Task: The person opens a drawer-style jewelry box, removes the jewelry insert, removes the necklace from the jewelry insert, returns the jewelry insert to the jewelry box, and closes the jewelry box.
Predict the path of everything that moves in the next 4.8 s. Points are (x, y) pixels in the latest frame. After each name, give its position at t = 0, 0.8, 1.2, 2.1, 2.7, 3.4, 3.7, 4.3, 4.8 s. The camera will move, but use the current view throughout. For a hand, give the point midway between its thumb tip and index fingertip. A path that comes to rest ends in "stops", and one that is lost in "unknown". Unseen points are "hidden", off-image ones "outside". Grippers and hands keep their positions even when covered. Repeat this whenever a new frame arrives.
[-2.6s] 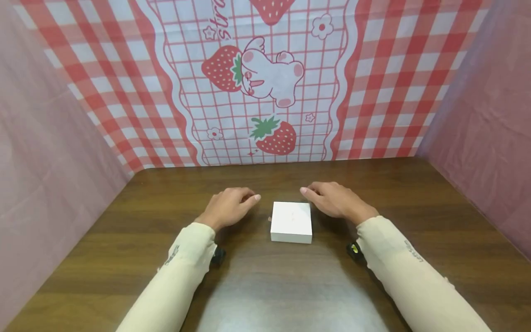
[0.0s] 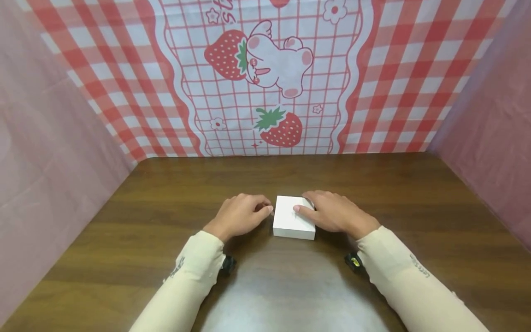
left hand: (277, 207) (279, 209) (280, 211) (276, 215) (271, 216) (267, 216) (265, 216) (273, 210) (272, 211)

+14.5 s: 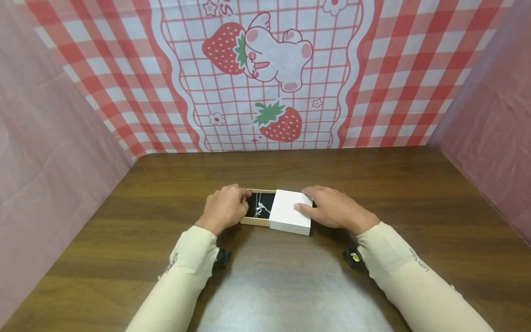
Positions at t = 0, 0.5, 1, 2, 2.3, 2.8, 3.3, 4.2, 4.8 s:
left hand: (253, 199) (251, 198) (252, 196) (262, 204) (261, 207) (263, 206) (262, 207) (263, 207) (265, 198)

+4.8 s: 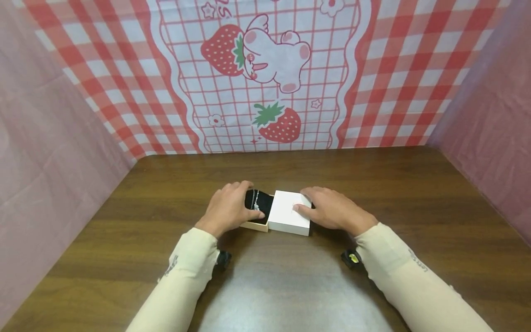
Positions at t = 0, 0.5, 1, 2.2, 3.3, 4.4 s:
black jewelry insert: (257, 206) (255, 208) (252, 208) (254, 206) (261, 203) (269, 201)
silver pendant necklace: (256, 205) (255, 210) (253, 210) (254, 205) (263, 203) (272, 202)
left hand: (264, 199) (258, 190) (256, 189) (255, 184) (261, 184) (267, 183)

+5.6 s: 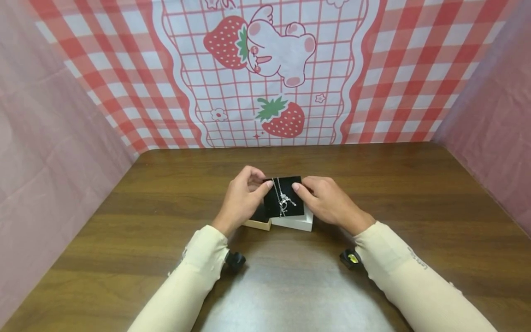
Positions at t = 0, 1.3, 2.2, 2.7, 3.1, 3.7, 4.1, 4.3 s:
black jewelry insert: (283, 196) (288, 199) (288, 200) (291, 195) (291, 193) stops
silver pendant necklace: (284, 199) (289, 201) (289, 202) (290, 196) (291, 194) stops
left hand: (274, 181) (277, 183) (269, 182) (269, 178) (267, 176) (263, 179) (272, 173) (273, 175)
right hand: (305, 192) (303, 189) (303, 188) (311, 185) stops

